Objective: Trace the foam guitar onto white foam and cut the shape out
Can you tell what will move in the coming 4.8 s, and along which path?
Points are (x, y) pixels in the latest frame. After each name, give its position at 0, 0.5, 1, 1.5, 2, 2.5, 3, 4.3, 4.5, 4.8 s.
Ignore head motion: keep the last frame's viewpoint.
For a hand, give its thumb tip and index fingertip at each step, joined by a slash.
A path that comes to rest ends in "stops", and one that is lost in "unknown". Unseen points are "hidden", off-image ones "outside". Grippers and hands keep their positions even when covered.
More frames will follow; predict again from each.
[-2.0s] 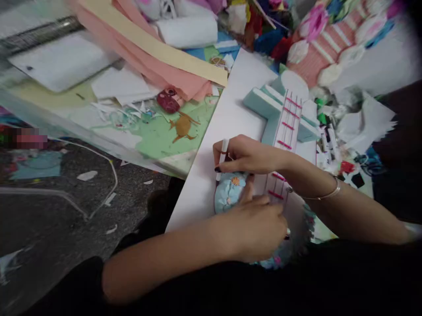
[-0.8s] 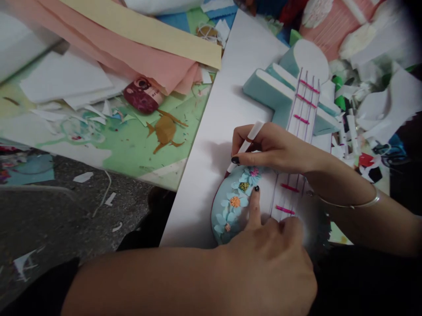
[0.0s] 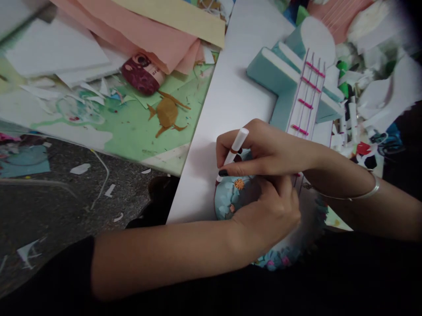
white marker with brown tip: (233, 154) (232, 151) (245, 141) (235, 158) (260, 155) (247, 172) (252, 162) (270, 125) (267, 126) (263, 128)
left hand: (285, 199)/(278, 182) (283, 197)/(276, 181) (285, 198)/(275, 181) (281, 197)/(276, 183) (281, 194)/(277, 180) (282, 200)/(275, 194) (281, 195)/(278, 184) stops
right hand: (224, 172)/(225, 171) (223, 167)/(226, 168) (232, 159)/(234, 159) (228, 172)/(227, 173) (240, 168)/(249, 167) (230, 179)/(246, 186) (235, 169)/(253, 173) (251, 136)/(269, 137) (249, 138)/(267, 138) (246, 140)/(265, 138)

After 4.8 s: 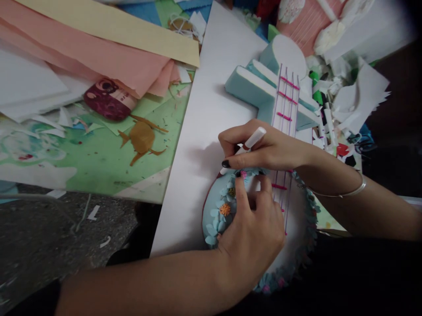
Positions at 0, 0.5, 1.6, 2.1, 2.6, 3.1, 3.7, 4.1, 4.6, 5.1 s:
white marker with brown tip: (243, 151) (255, 141) (278, 134) (294, 108) (287, 117) (286, 121) (277, 131) (271, 134) (265, 140) (262, 142)
left hand: (272, 213)/(267, 202) (274, 212)/(266, 201) (267, 187)/(264, 193) (274, 189)/(265, 194) (269, 199)/(265, 194) (273, 200)/(262, 197) (274, 204)/(265, 197) (276, 203)/(267, 194) (276, 201)/(271, 192) (275, 199)/(273, 190)
right hand: (226, 164)/(245, 162) (239, 152)/(255, 152) (264, 138)/(281, 140) (287, 109)/(279, 107) (284, 115)/(274, 125) (275, 128)/(275, 132) (263, 140)/(267, 143) (261, 143)/(262, 145) (257, 150)/(254, 148) (255, 151)/(250, 152)

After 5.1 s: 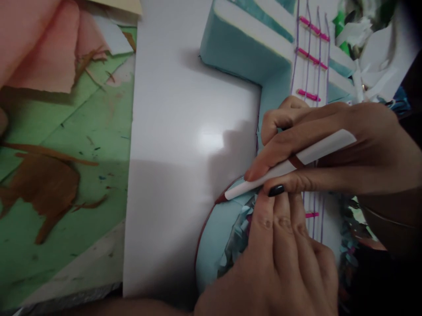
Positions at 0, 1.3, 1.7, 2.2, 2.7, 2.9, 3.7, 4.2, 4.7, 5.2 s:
white marker with brown tip: (287, 167) (325, 130) (323, 127) (325, 120) (325, 97) (326, 97) (322, 101) (327, 86) (331, 70) (325, 53)
left hand: (309, 250)/(299, 227) (314, 250)/(292, 236) (305, 248)/(289, 237) (311, 246)/(292, 236) (307, 243)/(290, 237) (313, 245)/(293, 238) (307, 243)/(293, 236) (310, 245)/(290, 237) (313, 245)/(293, 240) (313, 238)/(295, 237)
right hand: (272, 188)/(261, 185) (292, 148)/(295, 158) (292, 146)/(298, 156) (296, 139)/(296, 148) (297, 118)/(293, 127) (298, 116)/(296, 124) (296, 119)/(300, 125) (301, 106)/(301, 112) (303, 88)/(305, 95) (303, 70)/(305, 75)

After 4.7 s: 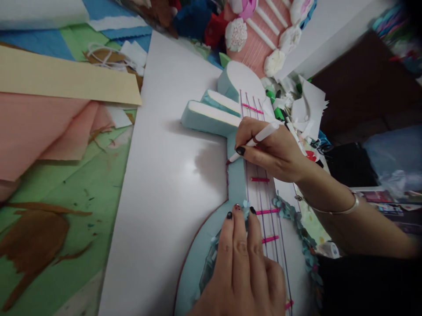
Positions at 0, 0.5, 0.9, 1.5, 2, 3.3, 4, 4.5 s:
white marker with brown tip: (253, 143) (249, 133) (246, 121) (247, 126) (249, 139) (255, 188) (293, 179) outside
left hand: (271, 264)/(257, 262) (267, 257)/(257, 259) (270, 256)/(259, 260) (268, 256)/(257, 259) (270, 261)/(258, 256) (274, 274)/(258, 253) (274, 273)/(257, 253) (261, 267)/(253, 257)
right hand: (242, 150)/(243, 155) (241, 139)/(241, 143) (241, 127)/(239, 131) (241, 130)/(241, 135) (243, 142)/(242, 149) (242, 193)/(246, 201) (253, 189)/(251, 195) (383, 239)/(372, 228)

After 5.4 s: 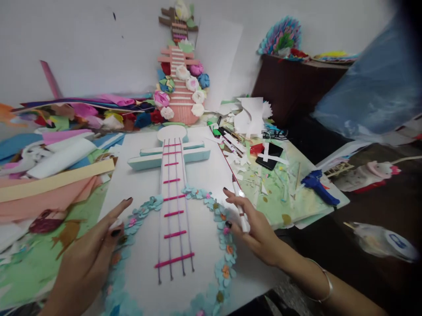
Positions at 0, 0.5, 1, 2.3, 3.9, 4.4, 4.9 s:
blue and white foam guitar with flowers: (173, 207) (173, 207) (173, 207) (173, 207) hidden hidden (179, 130)
white marker with brown tip: (241, 209) (226, 158) (199, 157) (207, 175) hidden hidden (225, 149)
right hand: (232, 223)/(226, 203) (220, 162)/(217, 161) (195, 160)/(194, 162) (202, 178)/(199, 181) unknown

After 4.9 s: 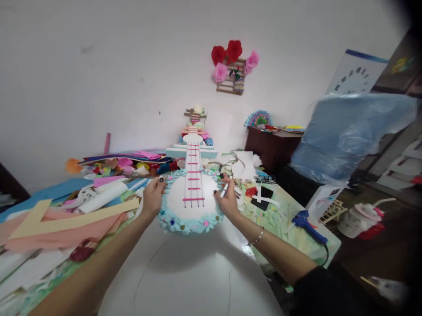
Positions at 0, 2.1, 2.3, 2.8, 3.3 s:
blue and white foam guitar with flowers: (194, 178) (236, 147) stops
white marker with brown tip: (224, 190) (226, 153) (200, 197) (191, 245) (212, 277)
small white marker cap: hidden (163, 212) (167, 222) (162, 261) (179, 295)
left hand: (165, 178)/(165, 186) (162, 213)/(166, 217) (168, 223)/(171, 231) (164, 264)/(169, 271) (178, 304)/outside
right hand: (217, 192)/(222, 182) (226, 153)/(221, 158) (200, 193)/(191, 199) (191, 239)/(183, 246) (195, 285)/(193, 309)

